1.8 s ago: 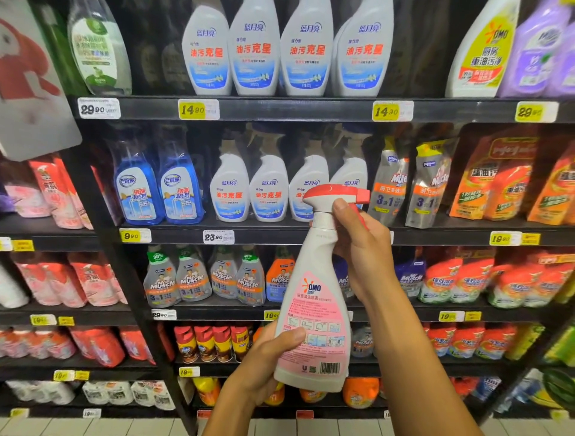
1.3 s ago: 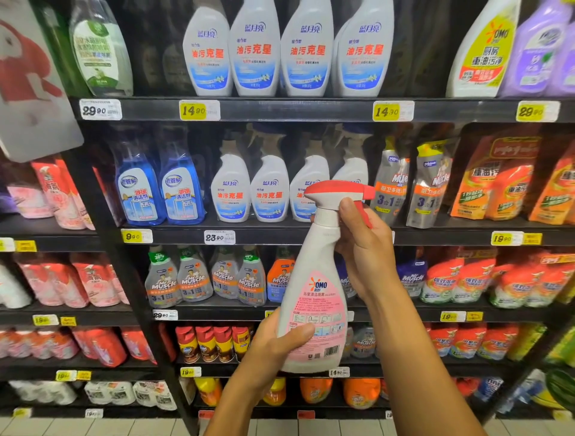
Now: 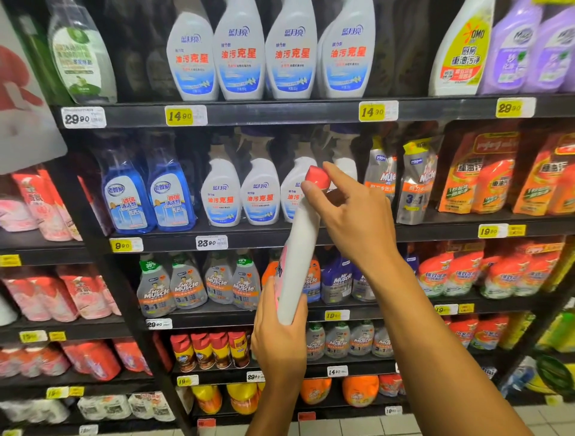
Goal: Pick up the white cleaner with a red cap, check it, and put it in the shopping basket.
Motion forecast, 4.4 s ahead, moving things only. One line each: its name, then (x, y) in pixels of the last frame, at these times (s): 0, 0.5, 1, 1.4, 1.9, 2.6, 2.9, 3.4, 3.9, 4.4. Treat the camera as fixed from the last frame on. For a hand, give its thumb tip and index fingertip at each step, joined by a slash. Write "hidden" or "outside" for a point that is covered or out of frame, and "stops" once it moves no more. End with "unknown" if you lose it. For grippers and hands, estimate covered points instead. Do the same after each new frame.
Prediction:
white OMO spray bottle with red cap: (297, 249) (313, 261) (364, 269) (401, 272) (205, 352) outside outside outside outside outside
left hand: (303, 298)/(270, 277) (316, 305)/(302, 288) (336, 311)/(331, 297) (344, 297)/(332, 289) (204, 358)/(224, 347) outside outside outside outside outside
right hand: (307, 181)/(323, 159) (330, 198)/(323, 199) (328, 221)/(318, 216) (322, 233)/(325, 221) (191, 315)/(191, 291) outside outside outside outside outside

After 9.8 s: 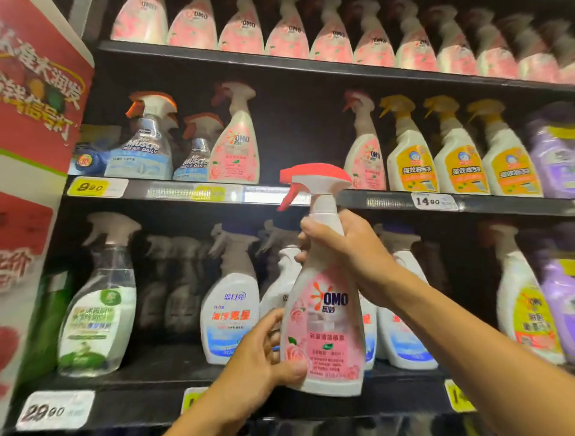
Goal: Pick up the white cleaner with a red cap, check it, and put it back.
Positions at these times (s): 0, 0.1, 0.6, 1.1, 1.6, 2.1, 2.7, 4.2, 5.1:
white OMO spray bottle with red cap: (323, 292) (324, 317) (382, 381) outside outside outside outside outside outside
left hand: (308, 377)/(305, 323) (305, 402)/(305, 344) outside/(354, 402) outside outside outside outside unknown
right hand: (303, 227)/(304, 224) (307, 247)/(306, 247) (359, 292)/(360, 303) (441, 413)/(430, 403) outside outside outside outside outside

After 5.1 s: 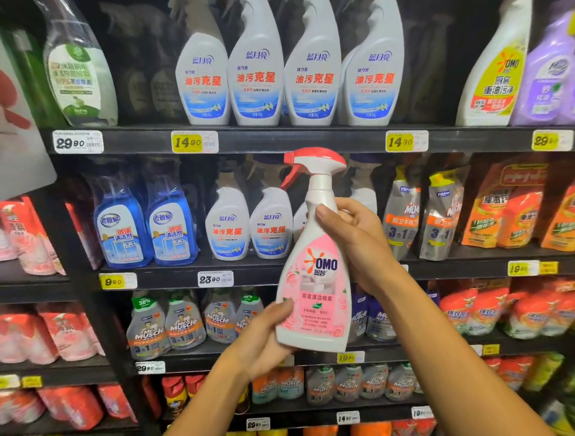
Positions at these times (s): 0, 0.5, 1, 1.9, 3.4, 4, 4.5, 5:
white OMO spray bottle with red cap: (315, 258) (318, 264) (313, 256) (315, 253) (321, 265) (322, 261) (310, 272) (304, 261)
left hand: (302, 313)/(321, 299) (308, 297)/(321, 285) (307, 311)/(328, 285) (316, 303)/(312, 270) (308, 250)/(347, 262) (310, 248)/(341, 259) (316, 313)/(323, 296) (311, 307)/(302, 283)
right hand: (315, 212)/(317, 208) (318, 197)/(300, 221) (306, 206)/(299, 221) (313, 209)/(301, 222) (314, 219)/(301, 237) (312, 219)/(302, 238) (308, 230)/(303, 239) (305, 225)/(305, 218)

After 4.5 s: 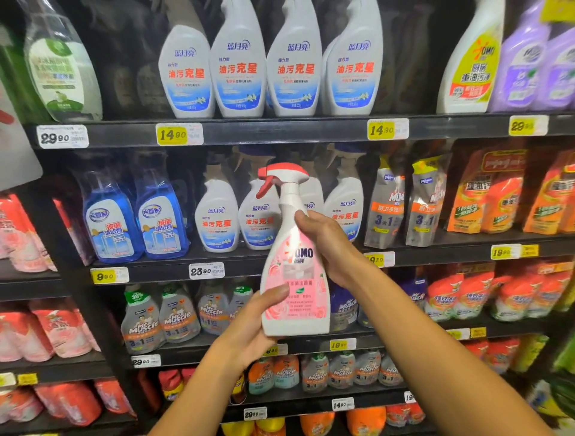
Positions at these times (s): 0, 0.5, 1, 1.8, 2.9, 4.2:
white OMO spray bottle with red cap: (294, 256) (289, 246) (298, 256) (295, 250) (243, 231) (183, 121)
left hand: (299, 294)/(308, 280) (297, 291)/(288, 268) (317, 321)/(290, 262) (309, 306)/(309, 269) (239, 273)/(245, 241) (174, 160)/(189, 137)
right hand: (292, 217)/(287, 226) (288, 211)/(288, 205) (295, 219)/(290, 207) (293, 207)/(279, 209) (237, 252)/(238, 200) (195, 102)/(206, 92)

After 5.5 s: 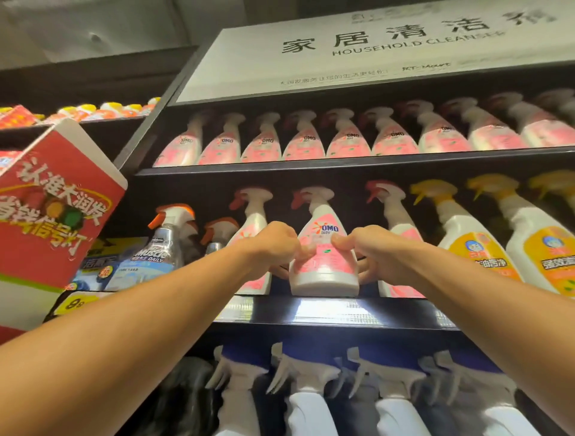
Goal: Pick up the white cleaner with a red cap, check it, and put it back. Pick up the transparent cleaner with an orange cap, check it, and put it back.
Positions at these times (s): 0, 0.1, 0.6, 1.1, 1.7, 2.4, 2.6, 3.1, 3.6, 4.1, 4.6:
white OMO spray bottle with red cap: (323, 246) (325, 245) (312, 246) (305, 246) (300, 243) (300, 243) (300, 243) (300, 243) (300, 243) (300, 243) hidden
transparent Mr Muscle spray bottle with orange cap: (155, 251) (155, 251) (155, 251) (155, 251) (155, 251) (155, 251) (157, 249) (158, 240) (137, 245) outside hidden
left hand: (317, 251)/(309, 254) (319, 254)/(309, 254) (289, 283)/(295, 244) (283, 285)/(288, 249) (265, 258)/(268, 232) (131, 263)/(130, 254) (133, 272)/(130, 270) (141, 251)/(137, 252) (106, 291)/(113, 273) outside unknown
right hand: (330, 241)/(332, 247) (330, 244)/(331, 249) (317, 254)/(315, 258) (324, 277)/(320, 259) (321, 247)/(324, 224) (181, 252)/(185, 255) (167, 263)/(179, 268) (171, 245)/(181, 251) (144, 275)/(152, 252) outside unknown

